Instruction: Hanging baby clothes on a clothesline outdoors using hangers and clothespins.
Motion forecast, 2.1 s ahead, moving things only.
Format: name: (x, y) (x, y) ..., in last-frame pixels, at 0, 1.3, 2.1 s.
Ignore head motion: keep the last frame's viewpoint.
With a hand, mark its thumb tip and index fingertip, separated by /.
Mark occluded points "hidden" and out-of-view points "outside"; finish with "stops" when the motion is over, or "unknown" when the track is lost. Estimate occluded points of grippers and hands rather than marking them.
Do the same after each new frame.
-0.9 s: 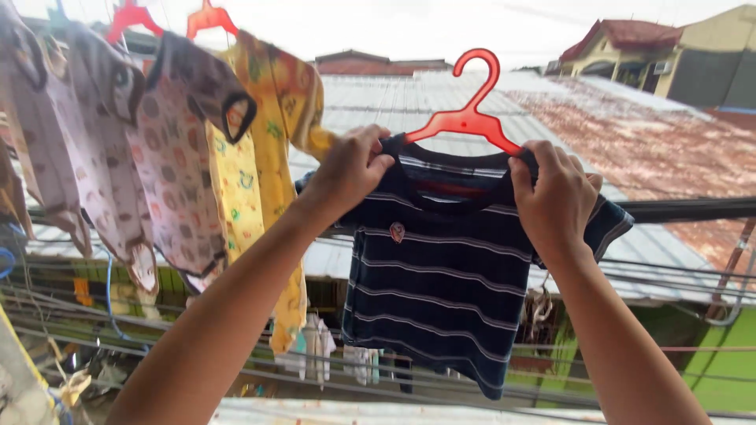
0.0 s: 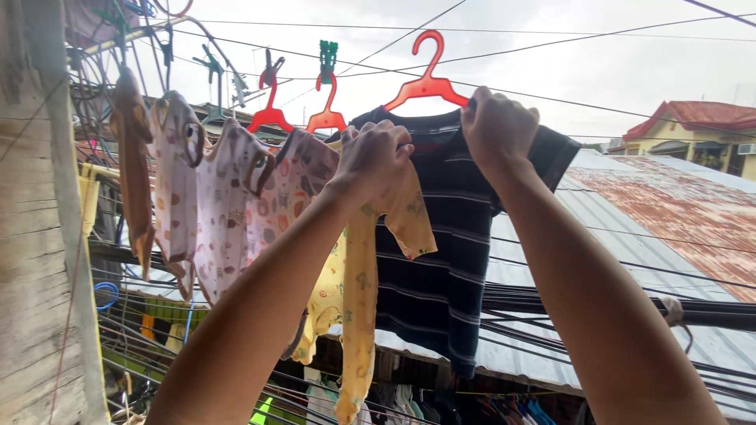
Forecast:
navy striped baby shirt on a red hanger: (437, 218) (462, 240) hidden
left hand: (410, 149)/(404, 145) (713, 350)/(719, 324) outside
right hand: (466, 106)/(479, 106) (754, 380)/(728, 352) unknown

